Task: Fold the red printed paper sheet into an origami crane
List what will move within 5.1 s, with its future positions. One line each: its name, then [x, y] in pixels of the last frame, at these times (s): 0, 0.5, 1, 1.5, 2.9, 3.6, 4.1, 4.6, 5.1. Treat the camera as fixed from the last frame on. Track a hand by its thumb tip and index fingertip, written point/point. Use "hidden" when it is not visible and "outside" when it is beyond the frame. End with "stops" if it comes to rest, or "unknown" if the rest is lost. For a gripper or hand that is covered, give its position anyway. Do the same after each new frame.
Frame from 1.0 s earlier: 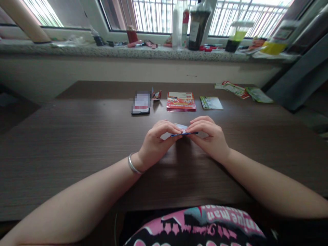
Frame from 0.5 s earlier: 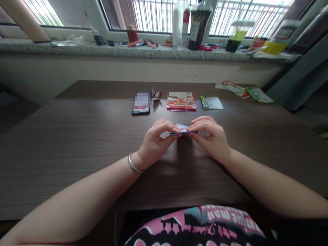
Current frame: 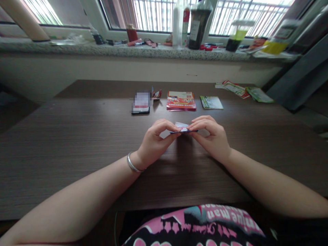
left hand: [180, 135]/[178, 134] [182, 135]/[179, 134] [179, 133]/[178, 133] [180, 134]/[179, 135] [181, 135]/[180, 135] [180, 135]/[181, 136] [180, 136]/[176, 139] stops
right hand: [189, 133]/[190, 132] [189, 133]/[190, 133] [191, 132]/[191, 131] [189, 134]/[189, 132] [188, 136]/[188, 137] [185, 137]/[184, 135] [185, 139]/[183, 138] [184, 138]/[185, 138] [184, 137]/[185, 137]

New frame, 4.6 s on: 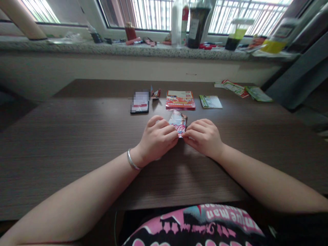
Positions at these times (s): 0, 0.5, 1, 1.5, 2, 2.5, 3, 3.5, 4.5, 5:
left hand: [178, 136]/[174, 138] [179, 136]/[176, 140] [180, 137]/[176, 140] [180, 138]/[176, 140] [170, 129]/[173, 130] [166, 130]/[172, 132] [166, 134]/[176, 122] [174, 137]/[175, 138] [176, 144]/[180, 140] [179, 144]/[181, 139]
right hand: [183, 137]/[184, 137] [183, 136]/[185, 137] [184, 135]/[185, 135] [184, 134]/[186, 135] [187, 132]/[187, 132] [188, 129]/[186, 115] [189, 130]/[186, 128] [188, 136]/[185, 136] [187, 134]/[184, 134] [188, 130]/[187, 132]

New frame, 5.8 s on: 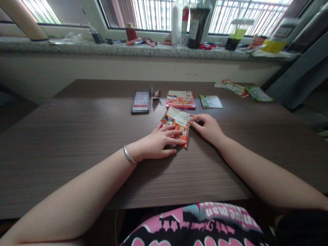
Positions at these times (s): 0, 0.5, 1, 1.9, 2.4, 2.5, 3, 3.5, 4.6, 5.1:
red printed paper sheet, partly folded: [177, 125] [175, 124] [175, 123] [177, 127] [177, 126] [177, 126] [178, 126] [176, 135] [175, 128] [176, 127]
left hand: [175, 151]/[186, 145] [177, 153]/[186, 139] [179, 150]/[186, 139] [181, 145]/[177, 124] [179, 144]/[175, 121] [179, 144]/[175, 118] [180, 146]/[174, 111] [180, 151]/[179, 113] [180, 135]/[179, 120] [179, 131]/[179, 127]
right hand: [190, 123]/[190, 122] [190, 122]/[191, 121] [189, 123]/[190, 120] [188, 126]/[191, 123] [189, 127]/[191, 125] [188, 127]/[191, 126] [186, 128]/[188, 124] [183, 134]/[184, 134] [185, 131]/[182, 127] [186, 128]/[183, 126]

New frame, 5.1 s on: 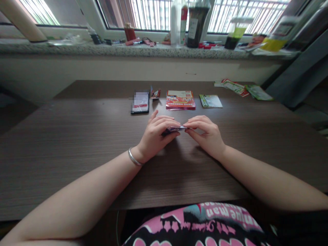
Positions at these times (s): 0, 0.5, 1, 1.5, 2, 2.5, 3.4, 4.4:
red printed paper sheet, partly folded: [176, 128] [177, 128] [178, 125] [180, 125] [182, 125] [183, 126] [182, 123] [181, 122]
left hand: [179, 133]/[179, 129] [179, 132]/[178, 128] [178, 130]/[176, 129] [178, 131]/[175, 131] [176, 130]/[175, 128] [176, 130]/[174, 128] [175, 129]/[173, 128] [180, 134]/[177, 136]
right hand: [187, 130]/[183, 128] [187, 130]/[184, 128] [187, 130]/[184, 129] [188, 130]/[189, 127] [191, 128]/[190, 129] [191, 127]/[192, 127] [190, 128]/[190, 129] [185, 135]/[184, 135]

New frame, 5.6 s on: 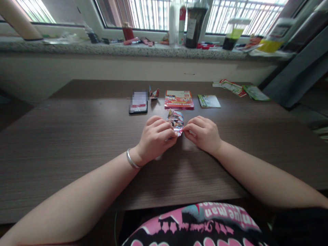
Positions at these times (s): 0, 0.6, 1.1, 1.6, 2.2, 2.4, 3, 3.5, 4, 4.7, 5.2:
left hand: [178, 135]/[174, 137] [177, 135]/[176, 134] [169, 128]/[172, 129] [167, 126]/[172, 127] [168, 129]/[176, 125] [172, 132]/[178, 126] [173, 135]/[171, 137] [172, 140]/[177, 137] [173, 141]/[179, 138] [176, 142]/[178, 137] [176, 142]/[179, 137]
right hand: [184, 131]/[184, 131] [186, 129]/[187, 131] [188, 128]/[191, 131] [189, 126]/[187, 114] [188, 127]/[186, 125] [186, 130]/[185, 130] [187, 141]/[183, 138] [187, 139]/[184, 135] [186, 131]/[183, 131] stops

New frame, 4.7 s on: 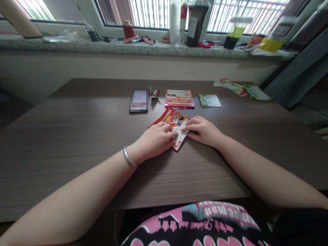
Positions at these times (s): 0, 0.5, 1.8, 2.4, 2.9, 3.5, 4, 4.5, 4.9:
left hand: [176, 141]/[178, 136] [176, 141]/[180, 136] [176, 145]/[179, 136] [178, 146]/[182, 136] [176, 145]/[180, 135] [176, 145]/[182, 136] [180, 147]/[183, 135] stops
right hand: [187, 134]/[182, 132] [186, 132]/[183, 132] [186, 129]/[185, 129] [187, 123]/[187, 124] [190, 129]/[184, 128] [186, 126]/[187, 127] [186, 123]/[187, 123] [186, 123]/[187, 123] [186, 123]/[190, 116]

